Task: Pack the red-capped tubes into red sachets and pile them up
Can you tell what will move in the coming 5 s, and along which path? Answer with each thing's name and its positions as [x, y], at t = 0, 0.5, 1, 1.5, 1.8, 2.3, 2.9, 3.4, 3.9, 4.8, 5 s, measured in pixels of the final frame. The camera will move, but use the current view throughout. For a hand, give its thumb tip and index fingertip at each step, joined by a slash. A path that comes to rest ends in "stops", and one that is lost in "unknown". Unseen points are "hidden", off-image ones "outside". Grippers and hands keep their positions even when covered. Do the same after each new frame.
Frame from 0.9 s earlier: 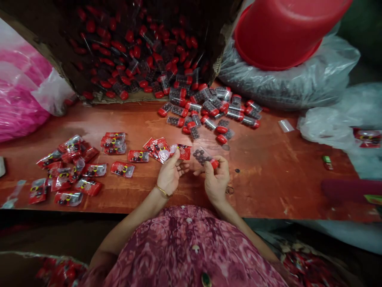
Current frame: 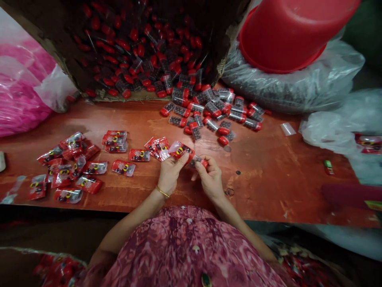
red-capped clear tube: [199, 162] [188, 156] hidden hidden hidden hidden hidden hidden hidden hidden hidden
red printed sachet: [181, 151] [182, 151] [180, 154] [163, 157] [114, 163] [95, 162] hidden hidden hidden hidden hidden
red-capped clear tube: [195, 131] [195, 131] [195, 131] [195, 131] [195, 131] [195, 131] [200, 139] stops
red printed sachet: [124, 167] [124, 167] [124, 167] [124, 167] [118, 166] [107, 162] [103, 163] stops
left hand: [191, 154]/[191, 158] [187, 150]/[187, 157] [189, 158]/[189, 162] [169, 157]/[170, 161] [123, 159]/[124, 166] [107, 157]/[91, 155] [141, 152]/[140, 146] [162, 148]/[162, 145] [161, 147]/[161, 141] [167, 143]/[166, 150] [166, 146]/[158, 135]
right hand: [195, 162]/[197, 161] [192, 161]/[191, 158] [187, 163]/[189, 166] [173, 167]/[172, 160] [175, 165]/[173, 160] [191, 148]/[190, 144] [198, 146]/[200, 136] [191, 151]/[189, 147] unknown

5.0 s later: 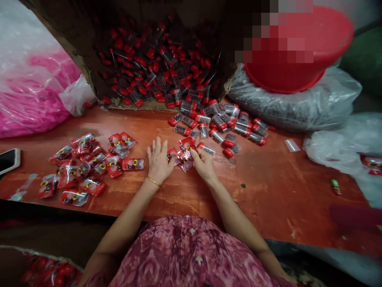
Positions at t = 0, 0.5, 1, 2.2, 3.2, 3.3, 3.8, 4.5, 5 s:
red-capped clear tube: [207, 149] [207, 149] [207, 152] [204, 168] hidden hidden hidden hidden hidden
red printed sachet: [187, 146] [183, 154] [180, 153] [188, 155] [124, 156] [108, 160] stops
red-capped clear tube: [231, 151] [231, 151] [231, 151] [231, 151] [233, 151] [231, 152] [214, 160] [219, 159] [218, 160]
left hand: [173, 154]/[167, 142] [185, 156]/[182, 160] [182, 149]/[180, 155] [196, 160]/[192, 159] [118, 154]/[131, 154] [109, 157]/[129, 153] [176, 155]/[177, 154] [192, 161]/[193, 164] [194, 158]/[188, 163]
right hand: [191, 149]/[193, 159] [187, 156]/[187, 167] [204, 154]/[207, 153] [195, 168]/[196, 167] [224, 150]/[228, 145] [226, 153]/[232, 146] [212, 160]/[213, 155] [199, 160]/[197, 170] [211, 164]/[207, 159]

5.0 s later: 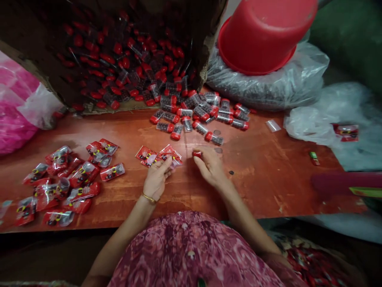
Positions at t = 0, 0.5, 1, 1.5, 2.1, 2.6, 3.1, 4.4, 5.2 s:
red-capped clear tube: [201, 154] [199, 171] [191, 171] [189, 162] [186, 164] [182, 166] [180, 165] hidden hidden
red printed sachet: [167, 159] [173, 157] [175, 157] [177, 152] [172, 154] [165, 159] [166, 159] hidden [134, 173]
red-capped clear tube: [214, 139] [214, 139] [214, 139] [214, 139] [214, 139] [214, 139] [214, 139] [205, 146] [204, 148]
red printed sachet: [143, 155] [143, 155] [143, 155] [143, 155] [143, 155] [143, 155] [143, 155] [143, 155] [139, 144]
left hand: [175, 157]/[172, 161] [176, 153]/[175, 158] [181, 159]/[180, 166] [188, 167]/[187, 162] [183, 160]/[182, 162] [180, 158]/[182, 159] [174, 156]/[177, 157] [126, 166]/[135, 164] [172, 154]/[171, 151]
right hand: [196, 159]/[191, 154] [201, 173]/[197, 173] [194, 175]/[193, 178] [192, 167]/[187, 168] [188, 168]/[183, 168] [180, 171]/[177, 170] [178, 167]/[177, 168] [200, 151]/[204, 141] [199, 152]/[202, 143]

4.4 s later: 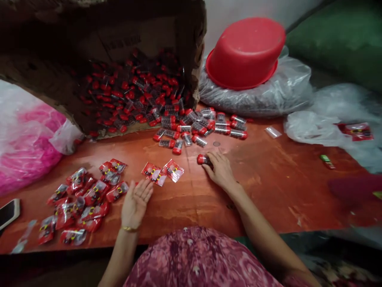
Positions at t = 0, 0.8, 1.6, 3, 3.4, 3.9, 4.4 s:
red-capped clear tube: [205, 159] [205, 161] [206, 163] [206, 163] [206, 161] [203, 172] [197, 179]
red printed sachet: [149, 170] [145, 162] stops
left hand: [134, 183]/[142, 181] [176, 169]/[175, 166] [172, 165]/[173, 162] [180, 171]/[180, 175] [174, 165]/[174, 170] stops
right hand: [203, 164]/[205, 154] [201, 165]/[204, 156] [188, 171]/[185, 169] [185, 173]/[182, 178] [205, 166]/[209, 155] [200, 176]/[201, 166] [196, 185]/[195, 175]

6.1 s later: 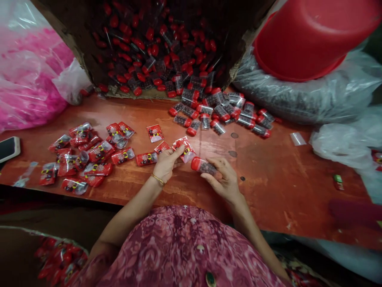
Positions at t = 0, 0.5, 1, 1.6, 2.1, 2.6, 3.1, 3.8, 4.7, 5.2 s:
red-capped clear tube: [204, 167] [199, 169] [200, 170] [198, 167] [201, 163] [194, 160] [189, 160] [187, 157] hidden hidden
red printed sachet: [184, 149] [184, 150] [183, 150] [182, 149] [185, 148] [180, 150] [176, 149] [179, 149] [125, 153] hidden
right hand: [202, 173]/[203, 159] [198, 177]/[199, 162] [200, 178]/[201, 163] [197, 175]/[200, 162] [197, 169]/[204, 157] [190, 165]/[193, 152] [189, 165]/[193, 155] [192, 161]/[191, 164] [196, 159]/[194, 169] [177, 170]/[179, 163]

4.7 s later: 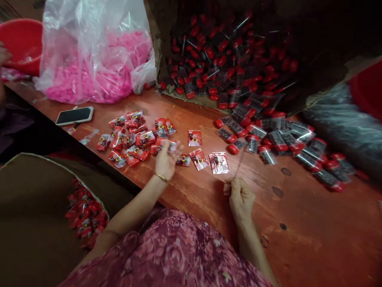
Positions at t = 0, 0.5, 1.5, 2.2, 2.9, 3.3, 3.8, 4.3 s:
red-capped clear tube: [237, 146] [237, 146] [237, 146] [250, 168] [263, 175] [263, 175] [255, 175] [246, 193]
red printed sachet: hidden hidden hidden hidden [222, 162] [229, 165] [224, 161] [231, 167]
red-capped clear tube: [267, 155] [267, 155] [267, 155] [274, 165] [310, 177] stops
left hand: [169, 139]/[174, 144] [154, 148]/[160, 153] [199, 160]/[196, 155] [202, 160]/[202, 158] [218, 167]/[214, 165] [239, 173]/[227, 175] [232, 162]/[225, 166] [240, 172]/[231, 176]
right hand: [235, 179]/[226, 187] [209, 181]/[213, 175] [220, 171]/[223, 162] [244, 167]/[252, 159] [233, 167]/[225, 173] [235, 172]/[227, 180] [256, 180]/[253, 172] [248, 192]/[240, 189]

